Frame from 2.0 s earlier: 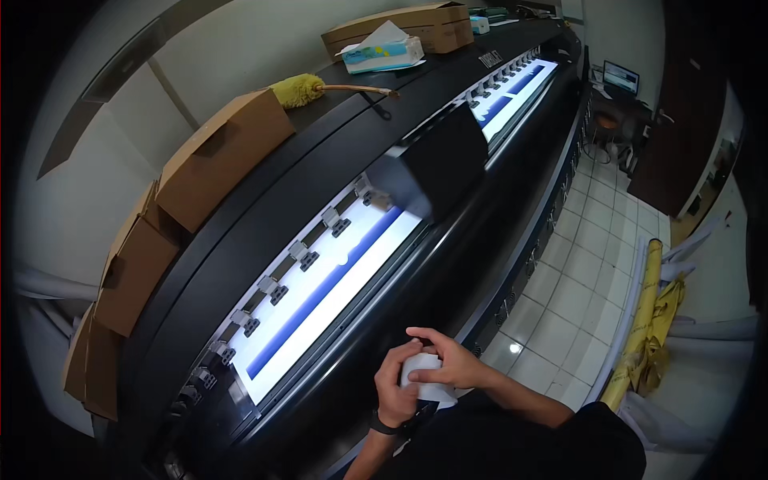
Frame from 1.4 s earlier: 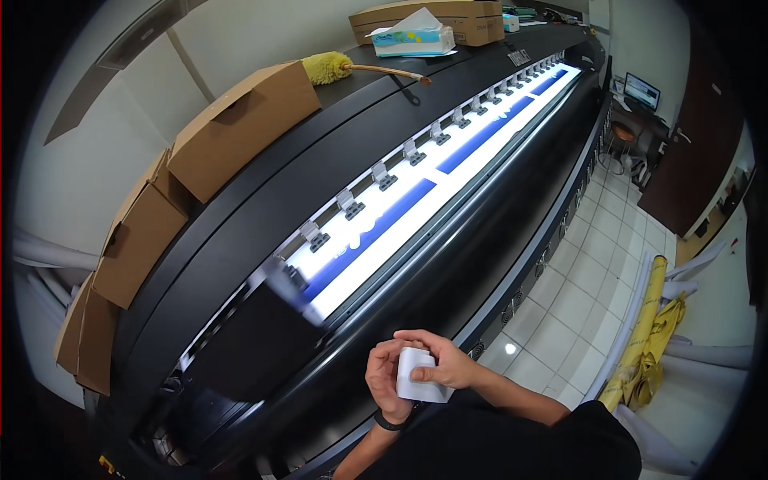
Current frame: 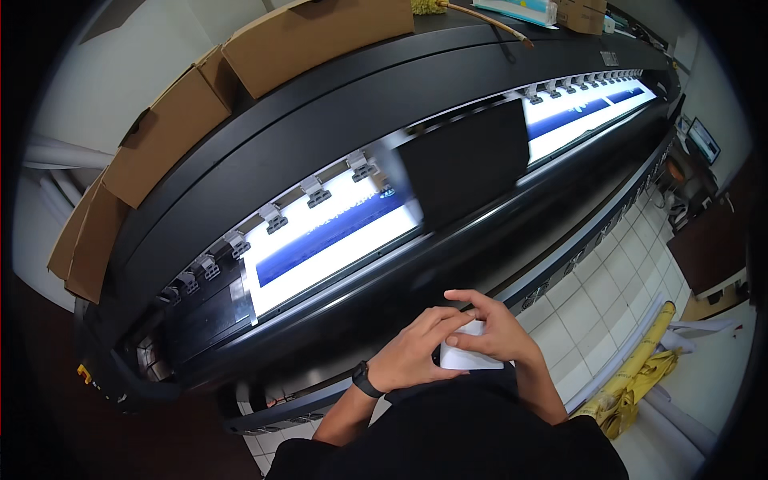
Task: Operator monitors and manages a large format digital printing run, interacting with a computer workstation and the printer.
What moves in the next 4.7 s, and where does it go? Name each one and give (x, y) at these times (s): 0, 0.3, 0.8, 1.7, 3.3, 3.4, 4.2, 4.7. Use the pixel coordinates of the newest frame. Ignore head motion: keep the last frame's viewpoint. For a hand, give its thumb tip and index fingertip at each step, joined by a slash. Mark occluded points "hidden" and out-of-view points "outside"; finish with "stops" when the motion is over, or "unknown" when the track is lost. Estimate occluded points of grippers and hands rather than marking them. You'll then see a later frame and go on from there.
white folded paper strip: (468, 348) (460, 332) (464, 313) (448, 331) (437, 323) stops
left hand: (462, 372)/(469, 315) (455, 365)/(448, 301) (451, 348)/(443, 302) (447, 335)/(453, 310) (438, 322)/(437, 308) (442, 324)/(438, 308) (438, 318)/(440, 300) (445, 319)/(444, 300)
right hand: (452, 342)/(451, 293) (461, 340)/(454, 292) (456, 321)/(470, 303) (447, 324)/(454, 292) (429, 346)/(438, 287) (429, 347)/(437, 288) (431, 344)/(450, 281) (433, 344)/(445, 283)

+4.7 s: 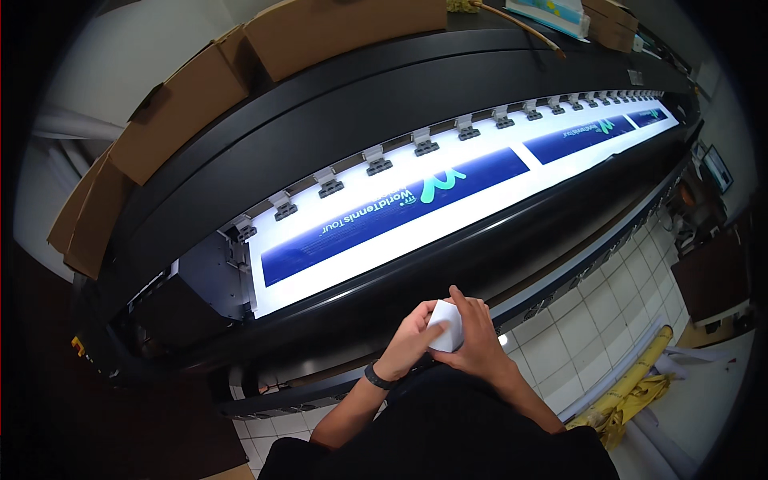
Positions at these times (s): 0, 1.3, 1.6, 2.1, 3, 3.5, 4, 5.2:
white folded paper strip: (445, 325) (440, 329) (432, 329) (442, 326) (428, 336) (389, 349) (271, 409) hidden
left hand: (450, 325)/(450, 305) (447, 332)/(443, 310) (432, 328)/(441, 309) (438, 325)/(448, 314) (428, 335)/(440, 332) (394, 355)/(394, 345) (275, 415)/(274, 408) outside
right hand: (435, 349)/(454, 289) (431, 354)/(445, 291) (428, 352)/(447, 290) (431, 350)/(458, 288) (424, 356)/(435, 304) (390, 369)/(381, 333) (267, 409)/(272, 399) (241, 396)/(237, 385)

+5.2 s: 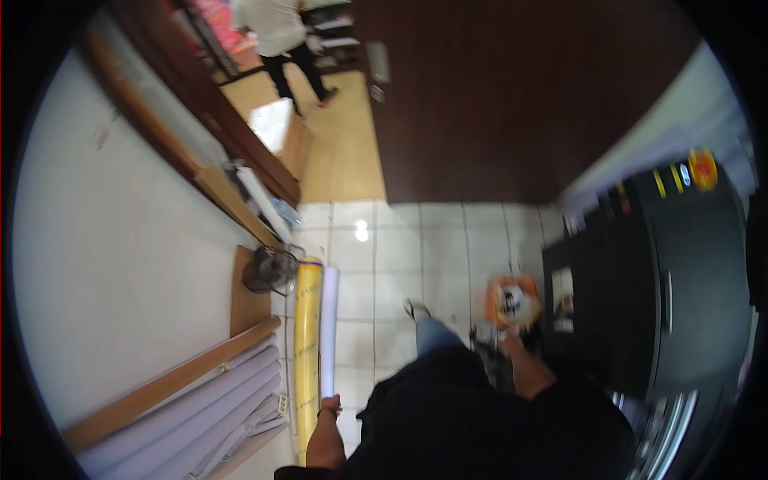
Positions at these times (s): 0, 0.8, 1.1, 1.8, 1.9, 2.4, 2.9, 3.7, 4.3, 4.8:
left hand: (347, 387)/(347, 390) (373, 447)/(383, 444) outside/(413, 478) outside outside outside outside outside outside outside
right hand: (507, 330)/(517, 320) (343, 352)/(343, 341) (317, 444)/(320, 432) outside outside outside outside outside outside outside

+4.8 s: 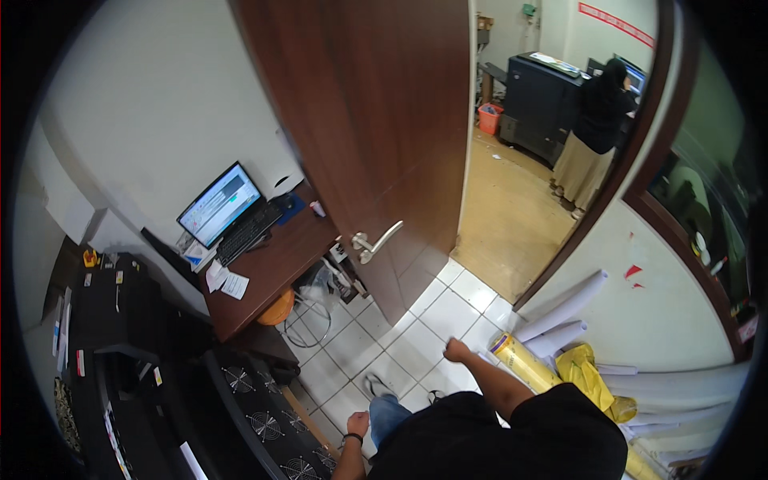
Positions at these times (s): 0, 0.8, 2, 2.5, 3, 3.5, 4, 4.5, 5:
left hand: (368, 409)/(369, 416) (302, 377)/(305, 383) (325, 376)/(338, 378) (336, 391)/(346, 388) (349, 346)/(356, 341) (363, 345)/(370, 340) stops
right hand: (448, 352)/(451, 349) (386, 297)/(402, 291) (261, 329)/(264, 327) (240, 403)/(236, 400) (234, 408)/(231, 401) (244, 421)/(242, 420) (267, 439)/(253, 446) stops

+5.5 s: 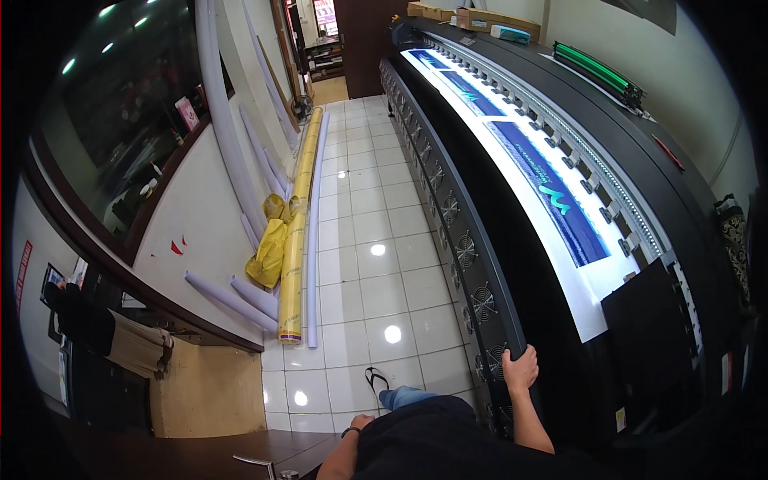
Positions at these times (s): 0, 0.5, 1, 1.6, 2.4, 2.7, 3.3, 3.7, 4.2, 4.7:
left hand: (374, 417)/(370, 421) (373, 418)/(369, 422) (373, 417)/(368, 421) (371, 418)/(368, 421) (374, 419)/(367, 423) (373, 419)/(366, 422) (374, 419)/(368, 423) (372, 420)/(368, 423) (373, 422)/(367, 424) (398, 404)/(387, 404)

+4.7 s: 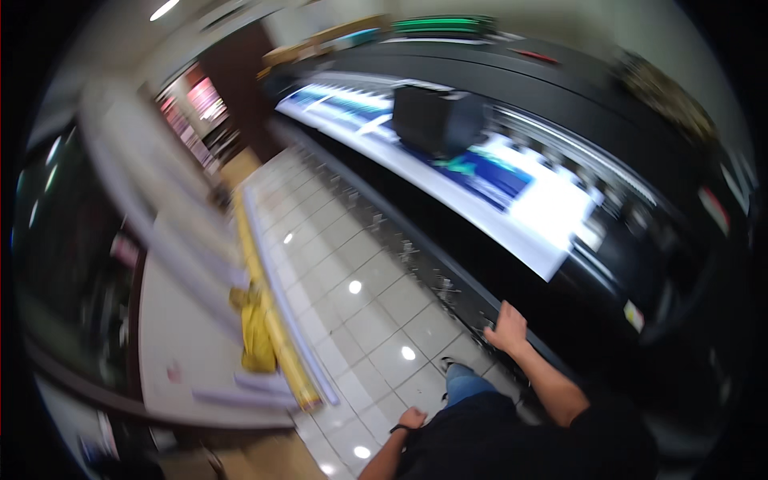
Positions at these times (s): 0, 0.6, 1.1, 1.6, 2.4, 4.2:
flat black phone: hidden outside outside hidden hidden (456, 388)
left hand: (428, 415)/(420, 420) (533, 364)/(546, 340) (553, 363)/(555, 343) (563, 345)/(546, 333) (560, 348)/(545, 334) (464, 378)/(463, 384)
right hand: (488, 327)/(504, 306) (551, 446)/(551, 449) outside outside unknown

